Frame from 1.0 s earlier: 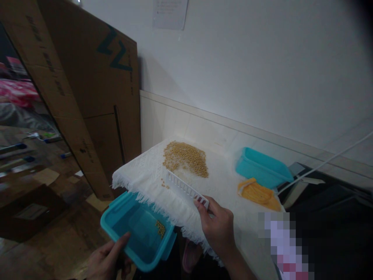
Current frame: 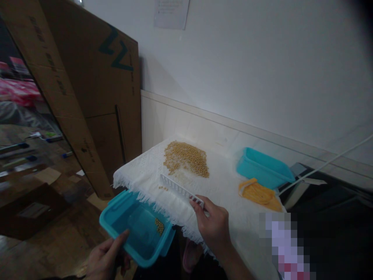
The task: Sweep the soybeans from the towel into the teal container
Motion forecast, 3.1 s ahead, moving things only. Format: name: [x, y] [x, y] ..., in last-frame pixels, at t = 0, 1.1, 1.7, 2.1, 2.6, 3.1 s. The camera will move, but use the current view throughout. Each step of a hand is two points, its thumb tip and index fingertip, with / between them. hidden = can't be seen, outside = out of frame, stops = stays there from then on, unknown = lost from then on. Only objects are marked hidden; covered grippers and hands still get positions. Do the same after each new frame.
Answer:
white slotted plastic scraper: [181, 191] [178, 185] [172, 187] [169, 192] [180, 186] [203, 179]
right hand: [194, 202]/[190, 200] [189, 195]/[185, 192] [186, 197]/[182, 195] [182, 202]/[178, 200] [190, 189]/[189, 187] [212, 180]/[213, 178]

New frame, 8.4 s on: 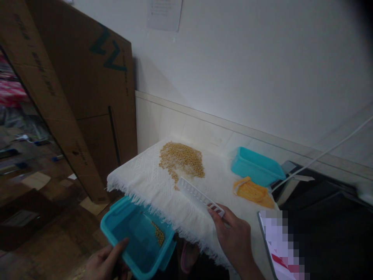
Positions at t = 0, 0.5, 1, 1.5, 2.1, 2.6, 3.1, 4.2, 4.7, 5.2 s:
white slotted plastic scraper: [200, 197] [201, 198] [201, 201] [192, 194] [193, 193] [192, 189] [189, 195] [193, 187] [195, 192] [193, 192]
right hand: [213, 209]/[209, 207] [213, 210]/[210, 208] [214, 215]/[210, 212] [204, 205]/[200, 203] [205, 205]/[202, 202] [205, 200]/[202, 196] [203, 205]/[198, 202] [205, 196]/[203, 193] [208, 201]/[206, 198] [206, 203]/[203, 200]

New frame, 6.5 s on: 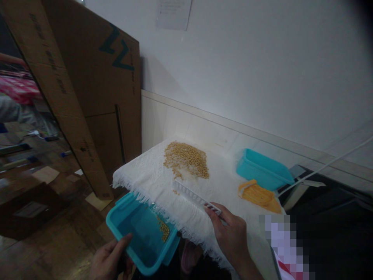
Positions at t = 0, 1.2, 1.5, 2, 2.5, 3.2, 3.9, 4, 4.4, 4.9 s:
white slotted plastic scraper: [195, 198] [191, 185] [193, 190] [194, 194] [190, 193] [196, 188] [193, 187] [194, 186] [191, 186] [191, 190]
right hand: [209, 209]/[205, 206] [204, 194]/[201, 192] [206, 200]/[203, 198] [208, 205]/[205, 202] [203, 204]/[201, 201] [208, 201]/[207, 198] [205, 198]/[204, 196] stops

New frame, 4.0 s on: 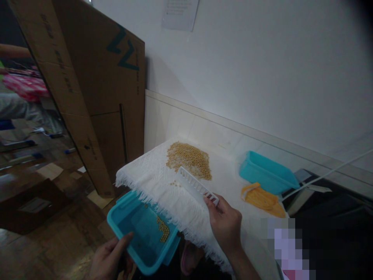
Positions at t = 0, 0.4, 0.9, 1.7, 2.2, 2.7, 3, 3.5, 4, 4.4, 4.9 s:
white slotted plastic scraper: [197, 187] [194, 187] [195, 191] [182, 203] [197, 182] [193, 184] [190, 185] [188, 190] [185, 198] [190, 191] [202, 187]
right hand: [207, 200]/[206, 197] [206, 199]/[204, 197] [208, 201]/[205, 198] [198, 213]/[192, 212] [208, 191]/[206, 188] [205, 193]/[203, 191] [203, 194]/[200, 192] [201, 198]/[198, 196] [199, 208]/[194, 206] [200, 204]/[197, 202] [212, 191]/[211, 188]

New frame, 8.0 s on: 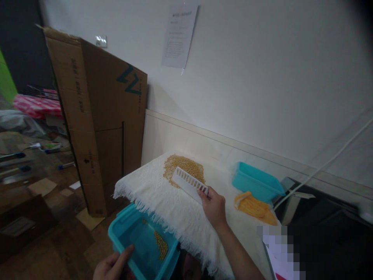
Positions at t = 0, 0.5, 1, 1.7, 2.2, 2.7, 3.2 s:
white slotted plastic scraper: [189, 183] [187, 186] [188, 187] [187, 188] stops

